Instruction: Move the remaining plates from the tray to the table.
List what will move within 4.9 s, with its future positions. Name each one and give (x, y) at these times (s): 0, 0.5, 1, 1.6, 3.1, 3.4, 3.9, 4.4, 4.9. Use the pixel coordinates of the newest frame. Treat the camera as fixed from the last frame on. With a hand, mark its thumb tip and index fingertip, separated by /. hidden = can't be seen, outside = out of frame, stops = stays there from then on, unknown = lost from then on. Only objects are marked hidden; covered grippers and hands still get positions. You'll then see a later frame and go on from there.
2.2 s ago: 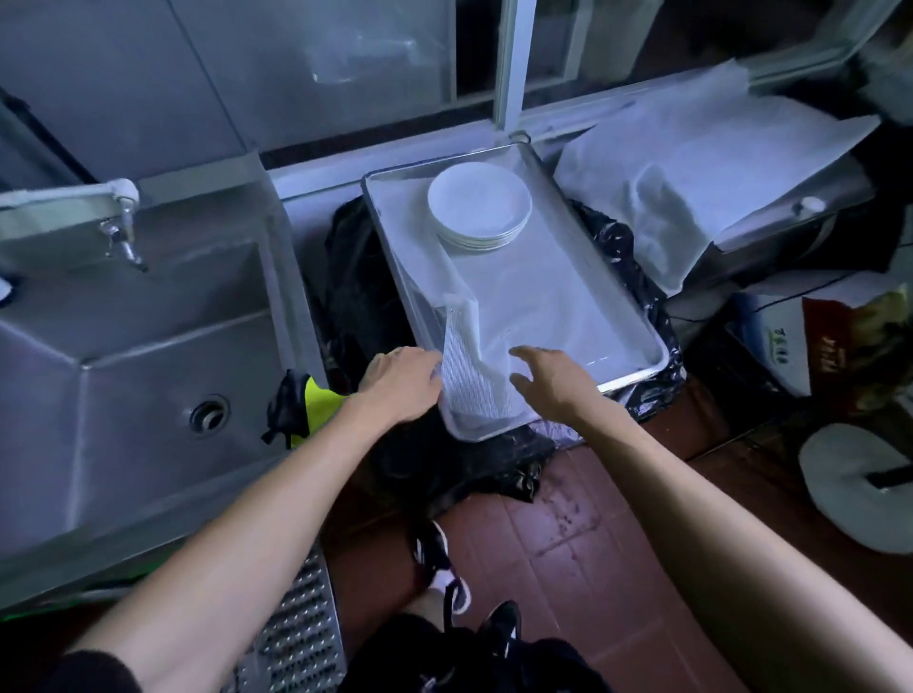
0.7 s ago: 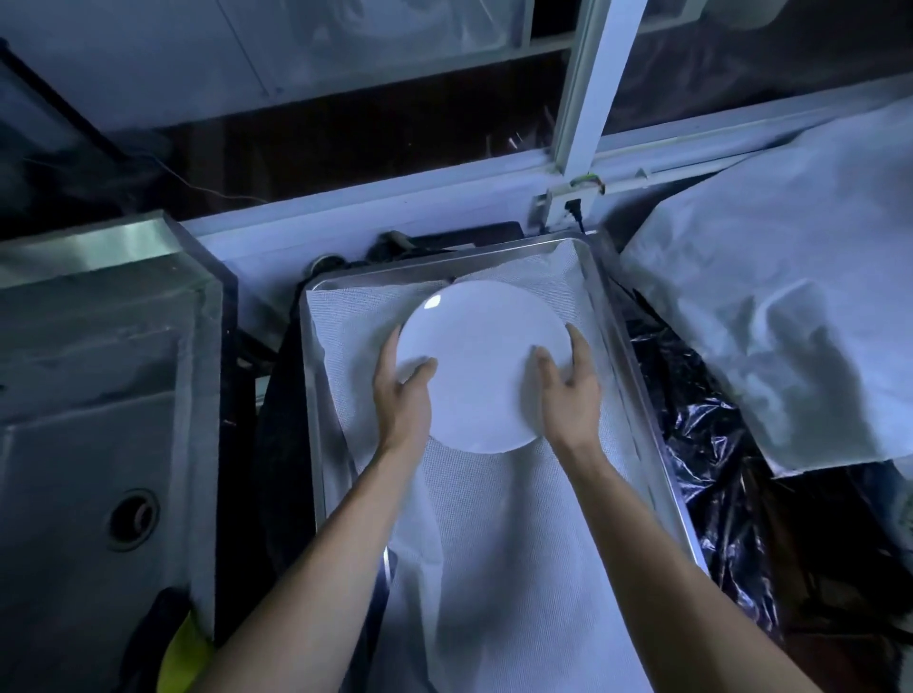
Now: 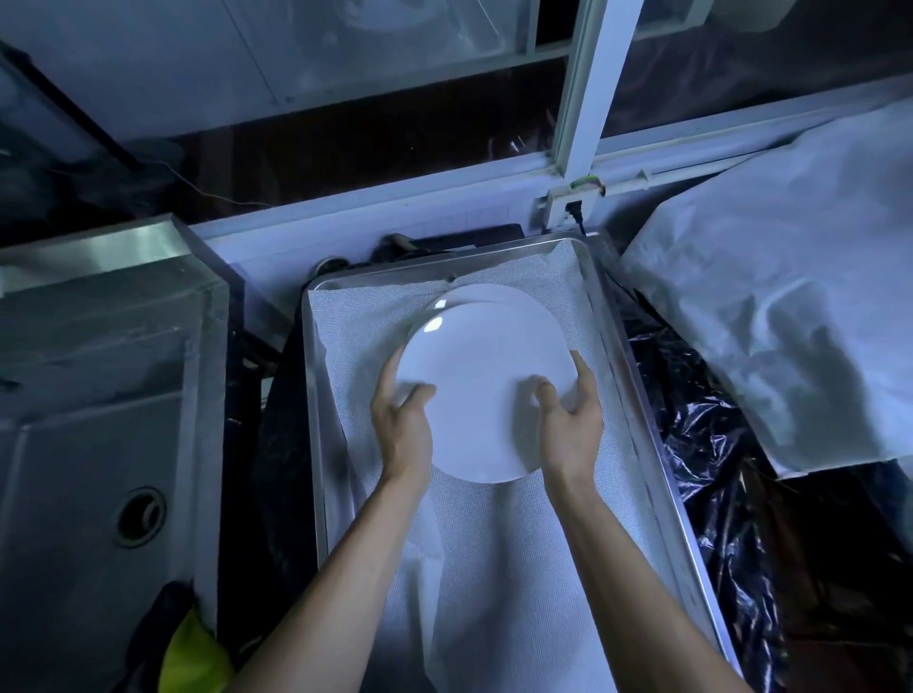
small stack of white plates: (485, 391) (491, 467) outside outside hidden hidden hidden hidden hidden
left hand: (436, 394)/(417, 346) (430, 442)/(418, 392) (458, 565)/(444, 510) outside unknown
right hand: (539, 380)/(572, 351) (553, 439)/(592, 404) (614, 665)/(673, 630) outside unknown

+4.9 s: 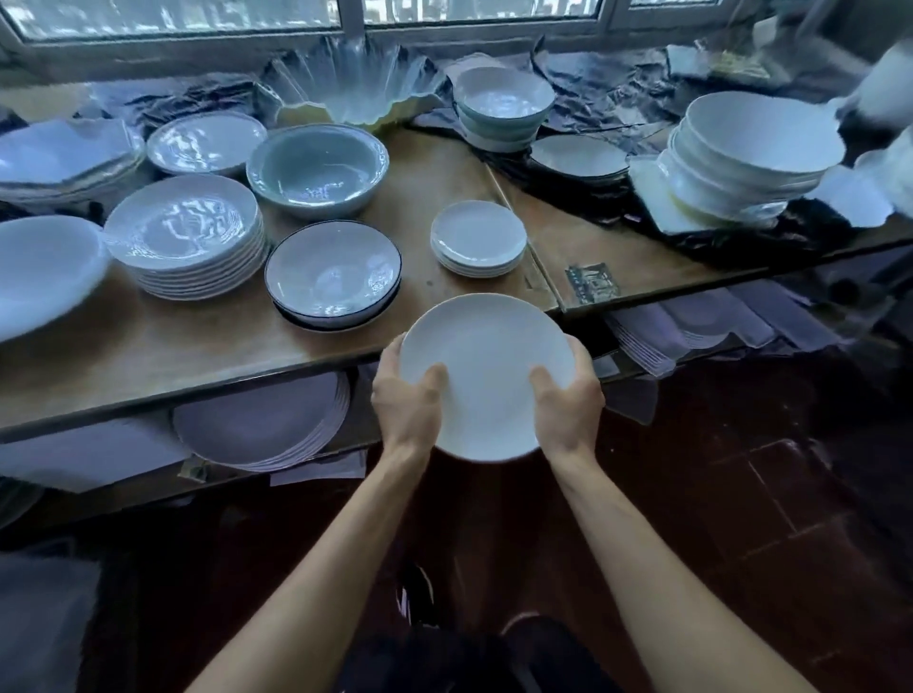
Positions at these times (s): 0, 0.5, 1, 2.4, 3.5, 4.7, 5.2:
small stack of white plates: (486, 377) (514, 273) (510, 220) (483, 217) (482, 219) hidden hidden
left hand: (436, 367)/(414, 334) (475, 268)/(456, 247) (476, 222)/(455, 207) (454, 219)/(437, 205) (540, 188)/(538, 194) outside outside
right hand: (537, 369)/(549, 335) (552, 271)/(560, 247) (540, 215)/(544, 195) (508, 215)/(515, 198) (575, 212)/(577, 212) outside outside

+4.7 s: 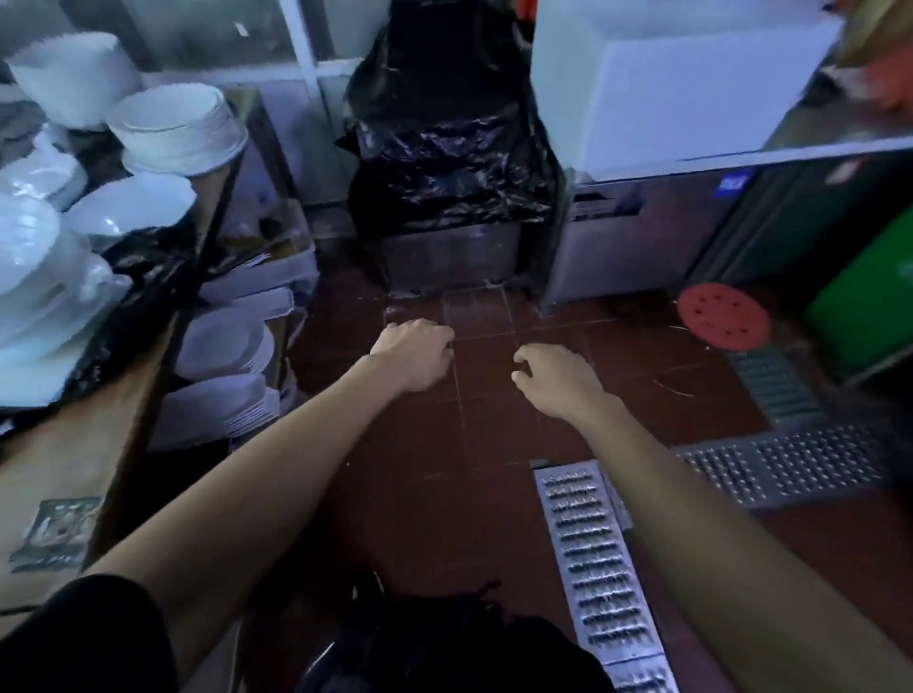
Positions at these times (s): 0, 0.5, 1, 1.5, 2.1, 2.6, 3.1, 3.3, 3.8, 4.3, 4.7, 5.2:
left hand: (449, 347)/(446, 345) (721, 388)/(718, 379) outside outside outside outside outside outside outside outside outside outside
right hand: (517, 370)/(516, 356) (783, 449)/(783, 424) outside outside outside outside outside outside outside outside outside outside

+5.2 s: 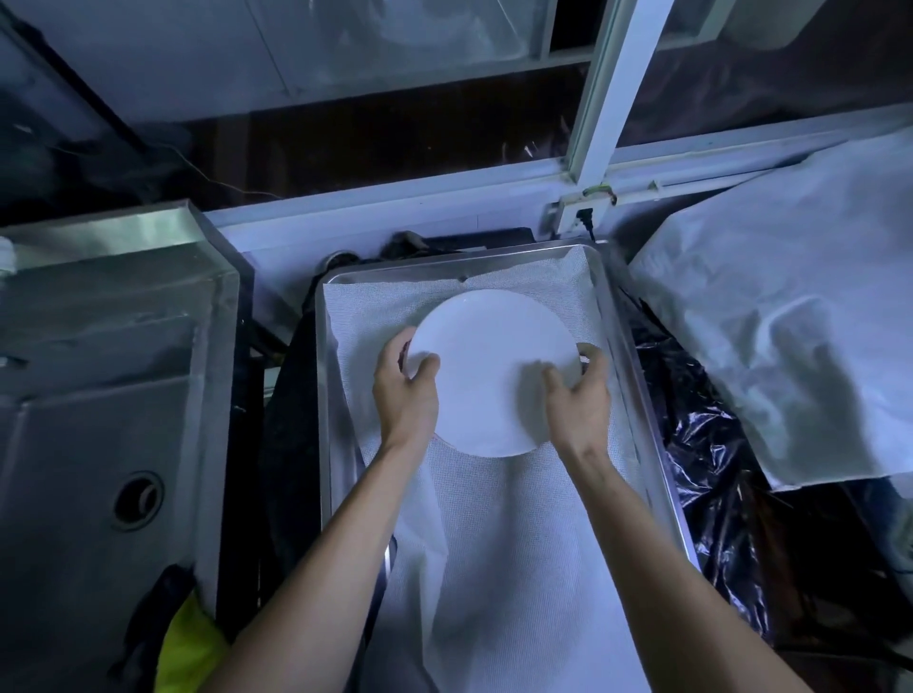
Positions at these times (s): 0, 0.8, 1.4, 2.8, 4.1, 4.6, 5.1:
small stack of white plates: (492, 373) (568, 467) outside hidden hidden hidden hidden
left hand: (433, 362)/(421, 333) (511, 426)/(503, 369) outside unknown
right hand: (548, 368)/(568, 350) (642, 481)/(682, 446) outside unknown

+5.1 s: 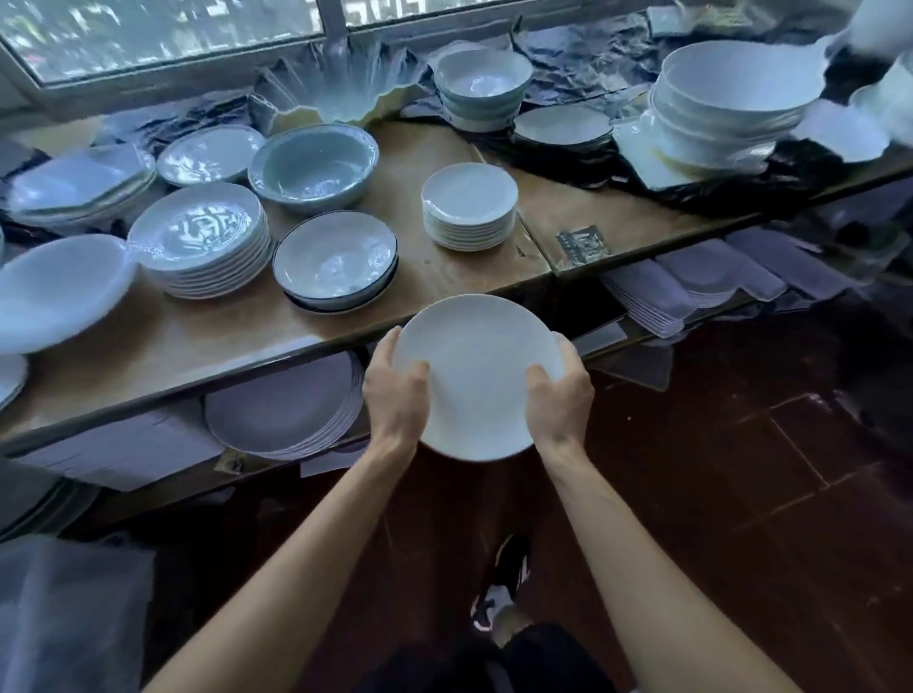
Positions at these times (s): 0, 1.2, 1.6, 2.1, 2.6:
small stack of white plates: (476, 377) (475, 194) stops
left hand: (424, 367)/(411, 329) (441, 180)/(438, 177) (435, 180)/(427, 184) (437, 181)/(435, 171) (440, 191)/(422, 177)
right hand: (535, 371)/(540, 335) (510, 188)/(509, 165) (500, 187)/(507, 169) stops

